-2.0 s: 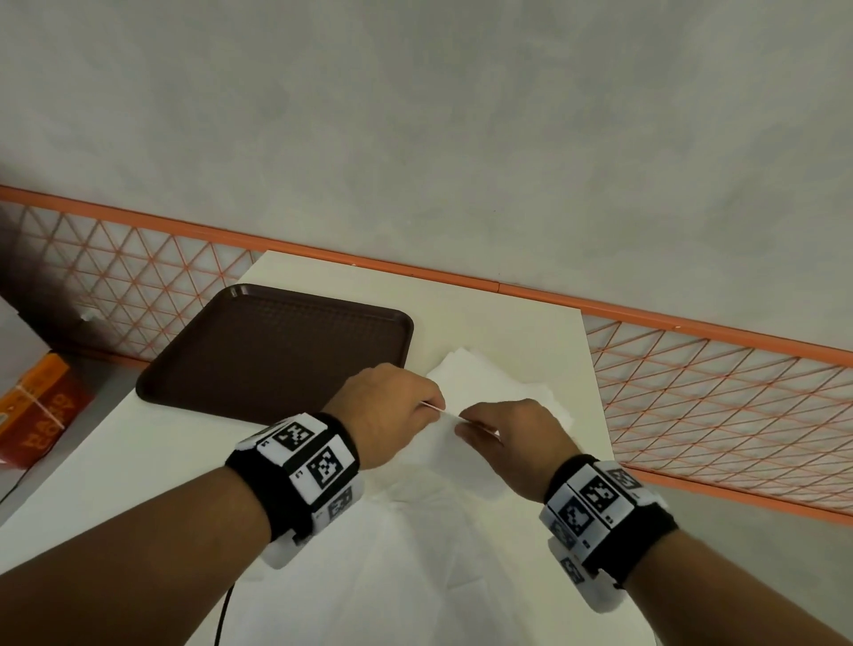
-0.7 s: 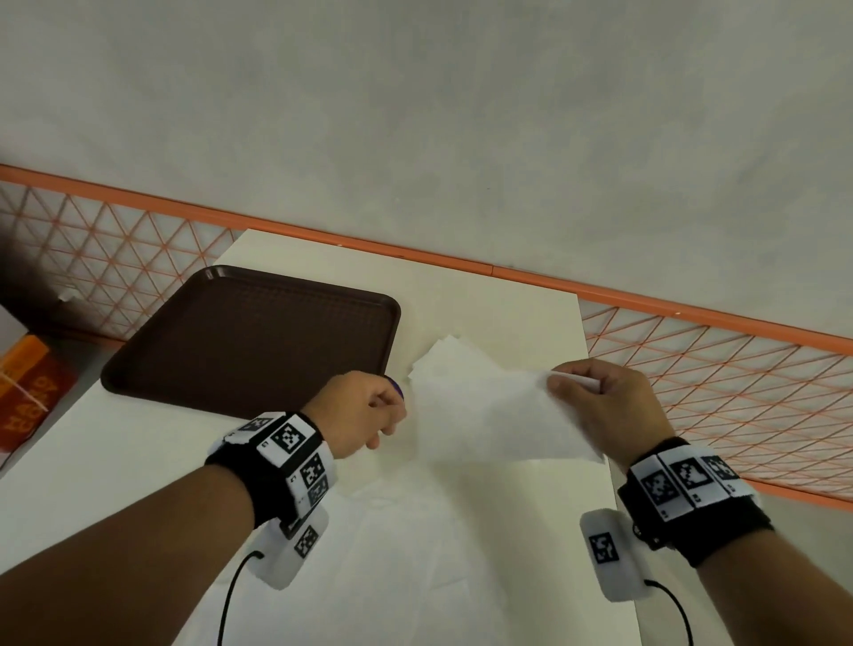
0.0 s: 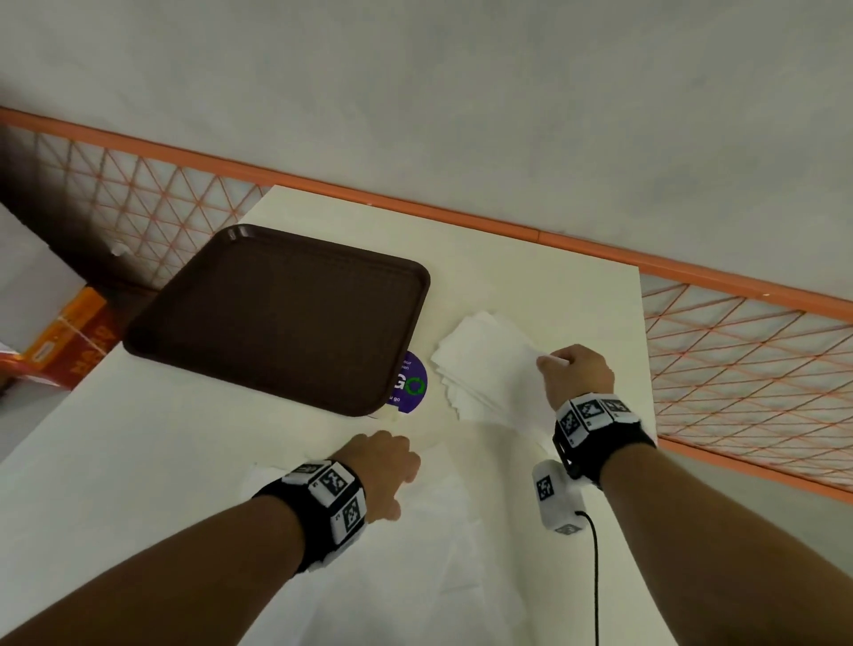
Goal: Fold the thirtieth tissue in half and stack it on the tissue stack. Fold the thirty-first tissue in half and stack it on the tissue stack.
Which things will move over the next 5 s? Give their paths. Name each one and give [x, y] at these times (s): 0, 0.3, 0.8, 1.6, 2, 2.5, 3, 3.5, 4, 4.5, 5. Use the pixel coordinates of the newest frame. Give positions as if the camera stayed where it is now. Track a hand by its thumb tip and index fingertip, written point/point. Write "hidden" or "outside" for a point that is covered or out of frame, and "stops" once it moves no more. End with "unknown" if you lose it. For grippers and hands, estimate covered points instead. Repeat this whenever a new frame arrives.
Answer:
white paper tissue: [500, 373] [494, 367] [477, 387] stops
white paper tissue: [393, 559] [393, 559] [393, 559] [395, 575] [419, 506] [396, 491] [424, 491] [405, 467] [376, 586] [396, 559] [446, 509]
left hand: [404, 507]/[412, 472] [403, 503]/[399, 488] [403, 518]/[409, 479] [423, 474]/[411, 464] [382, 351]/[389, 348] [338, 344]/[363, 325] [397, 426]/[402, 397] [382, 383]/[388, 375] [444, 411]/[452, 402] [419, 389]/[427, 381] [389, 360]/[393, 379]
right hand: [548, 357]/[547, 361] [540, 376]/[541, 376] [551, 371]/[563, 368] [517, 430]/[517, 457] [522, 447]/[501, 444] [512, 429]/[522, 404] [544, 392]/[530, 382] [510, 424]/[510, 407] [452, 437]/[451, 398] [457, 422]/[453, 430] [564, 381]/[556, 395]

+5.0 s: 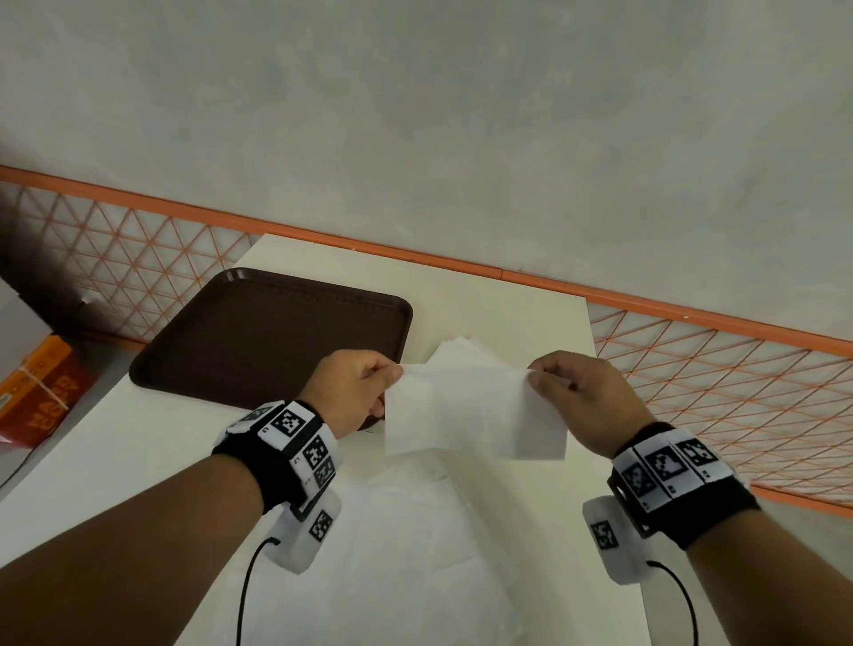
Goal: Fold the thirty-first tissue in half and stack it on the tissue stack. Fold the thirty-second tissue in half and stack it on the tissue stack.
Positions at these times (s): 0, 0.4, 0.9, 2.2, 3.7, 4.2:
white paper tissue: [473, 413] [528, 343] [500, 359] [507, 377] stops
white paper tissue: hidden [401, 554] [401, 554] [402, 555] [426, 452] [421, 444]
left hand: [396, 366]/[400, 381] [422, 453]/[416, 445] [397, 517]/[400, 481] [397, 469]/[394, 472] [407, 402]/[413, 409] [364, 392]/[377, 406]
right hand: [534, 374]/[529, 384] [564, 341]/[559, 348] [534, 372]/[528, 374] [522, 385]/[546, 366] [490, 459]/[472, 450] [482, 441]/[476, 430]

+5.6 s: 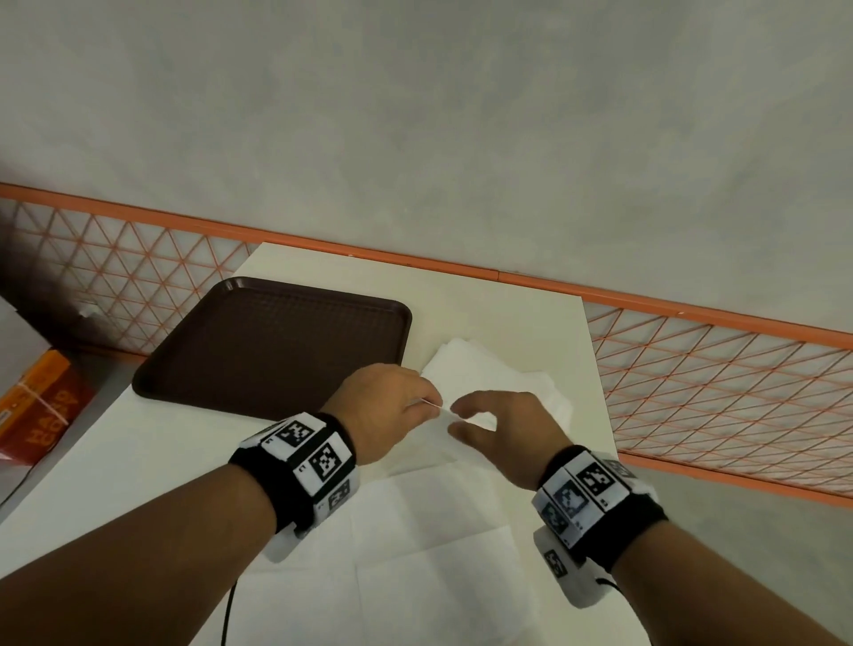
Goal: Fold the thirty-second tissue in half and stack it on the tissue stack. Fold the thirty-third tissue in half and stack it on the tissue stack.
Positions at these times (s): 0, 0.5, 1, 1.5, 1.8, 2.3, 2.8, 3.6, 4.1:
white paper tissue: [446, 446] [448, 420] [489, 376] [484, 389] [484, 389] [493, 377] stops
white paper tissue: [386, 559] [386, 559] [386, 559] [386, 559] [415, 553] [443, 511] [453, 447] [464, 407] [469, 403]
left hand: [439, 404]/[441, 399] [401, 369]/[409, 373] [418, 440]/[411, 438] [431, 487]/[421, 459] [429, 483]/[423, 474] [435, 441]/[435, 443] [417, 382]/[395, 419] [411, 386]/[412, 366] [442, 372]/[443, 371]
right hand: [451, 423]/[449, 409] [500, 398]/[501, 405] [537, 365]/[535, 368] [529, 379]/[532, 385] [526, 378]/[537, 384] [523, 384]/[508, 414] [510, 425]/[499, 424] [524, 383]/[537, 369] [485, 412]/[500, 365]

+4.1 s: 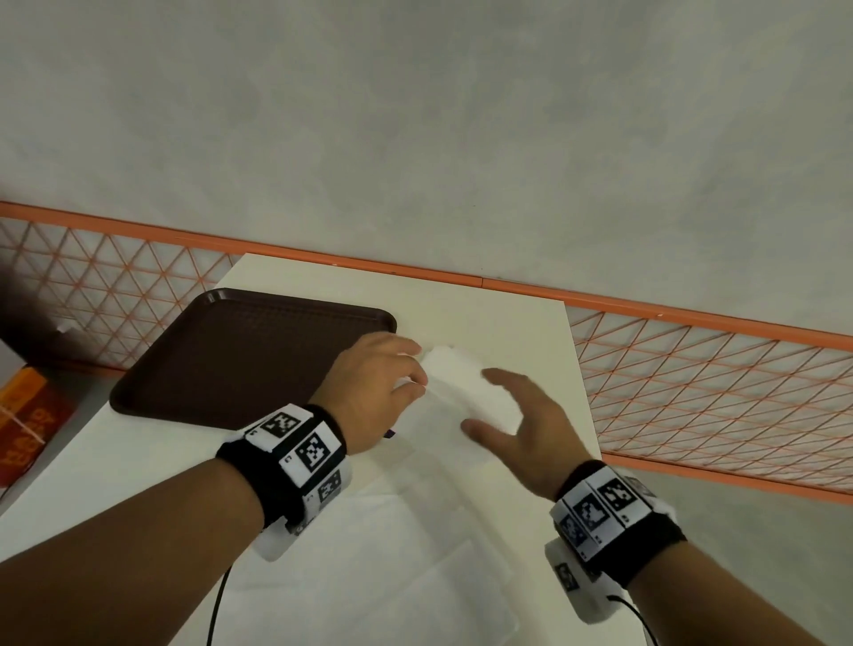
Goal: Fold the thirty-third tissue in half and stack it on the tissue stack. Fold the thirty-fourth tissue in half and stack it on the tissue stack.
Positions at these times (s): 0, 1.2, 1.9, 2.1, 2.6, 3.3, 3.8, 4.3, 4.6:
white paper tissue: [446, 410] [512, 360] [482, 371] [477, 374] [454, 382] stops
white paper tissue: hidden [392, 571] [392, 571] [395, 564] [413, 548] [454, 447] [443, 441] [435, 454] [439, 456]
left hand: [423, 380]/[425, 379] [430, 480]/[418, 468] [434, 478]/[425, 476] [433, 478]/[427, 469] [439, 464]/[439, 442] [400, 387]/[390, 407] [388, 398]/[391, 377] [392, 428]/[390, 392] [383, 416]/[385, 410]
right hand: [466, 418]/[481, 371] [549, 353]/[546, 353] [512, 379]/[514, 375] [505, 377]/[509, 378] [477, 387]/[489, 381] [511, 410]/[504, 414] [518, 405]/[512, 406] [509, 428]/[509, 412] [515, 436]/[518, 418]

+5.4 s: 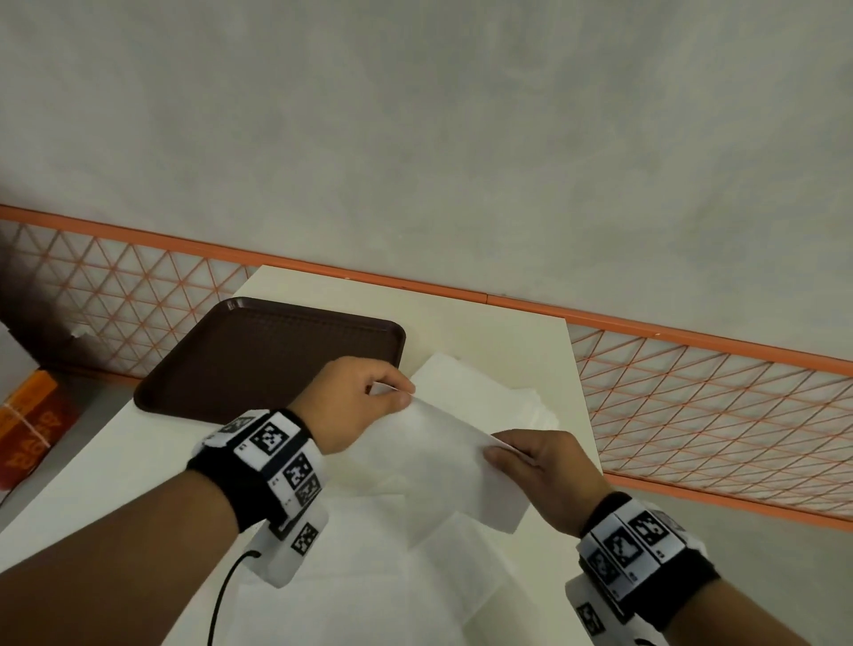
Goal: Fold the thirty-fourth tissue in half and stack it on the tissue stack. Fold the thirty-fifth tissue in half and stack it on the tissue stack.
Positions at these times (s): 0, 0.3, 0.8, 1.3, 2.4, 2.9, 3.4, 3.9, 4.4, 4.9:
white paper tissue: [446, 459] [476, 409] [493, 352] [488, 373] [473, 364] stops
white paper tissue: [353, 573] [353, 573] [353, 573] [353, 573] [353, 573] [378, 551] [388, 469] [417, 411] [416, 414] [427, 436]
left hand: [410, 394]/[418, 394] [402, 414]/[398, 443] [461, 533]/[440, 497] [468, 503]/[446, 490] [384, 494]/[390, 490] [397, 473]/[401, 475] [390, 388]/[387, 383] [366, 359]/[344, 354] [380, 388]/[384, 385] [431, 402]/[434, 403]
right hand: [490, 448]/[482, 464] [510, 405]/[502, 412] [525, 360]/[528, 369] [502, 380]/[507, 387] [447, 483]/[450, 473] [414, 525]/[426, 502] [436, 455]/[446, 478] [472, 400]/[464, 410] [490, 400]/[485, 406] [427, 421]/[434, 424]

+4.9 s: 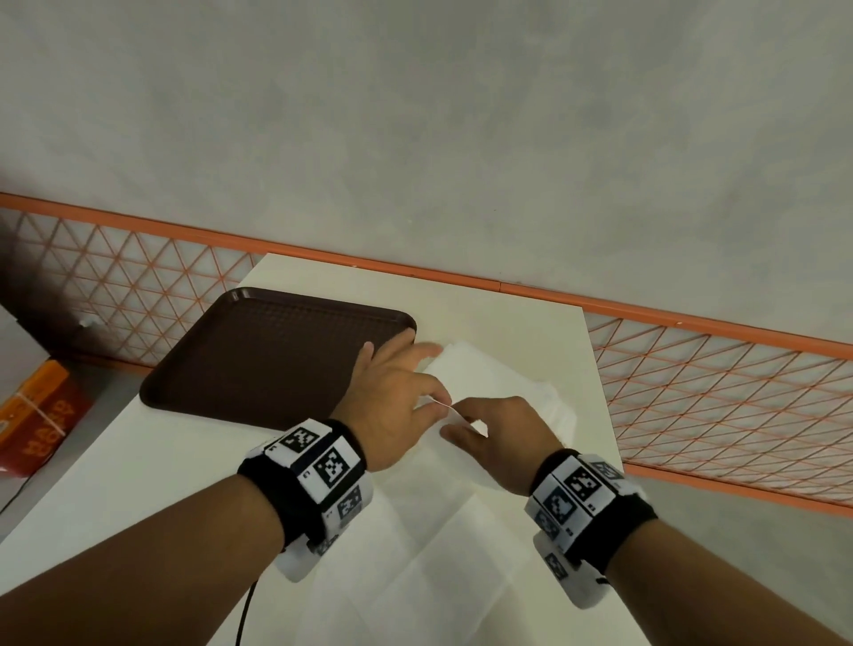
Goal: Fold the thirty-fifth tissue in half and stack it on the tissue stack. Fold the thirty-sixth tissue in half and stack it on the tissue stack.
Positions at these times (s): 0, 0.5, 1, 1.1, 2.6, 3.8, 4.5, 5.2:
white paper tissue: [446, 446] [470, 417] [516, 353] [515, 346] [502, 378] stops
white paper tissue: [433, 566] [433, 566] [433, 566] [433, 566] [460, 463] [439, 439] [446, 422] [446, 442]
left hand: [449, 405]/[450, 405] [405, 374]/[407, 380] [452, 466]/[447, 455] [459, 478]/[459, 462] [445, 376]/[447, 387] [387, 387]/[389, 370] [384, 397]/[382, 393] [398, 397]/[397, 398]
right hand: [444, 424]/[451, 426] [521, 393]/[511, 394] [567, 354]/[566, 357] [555, 352]/[556, 353] [565, 405]/[512, 436] [497, 427]/[497, 409] [504, 410]/[505, 403] [490, 426]/[493, 442]

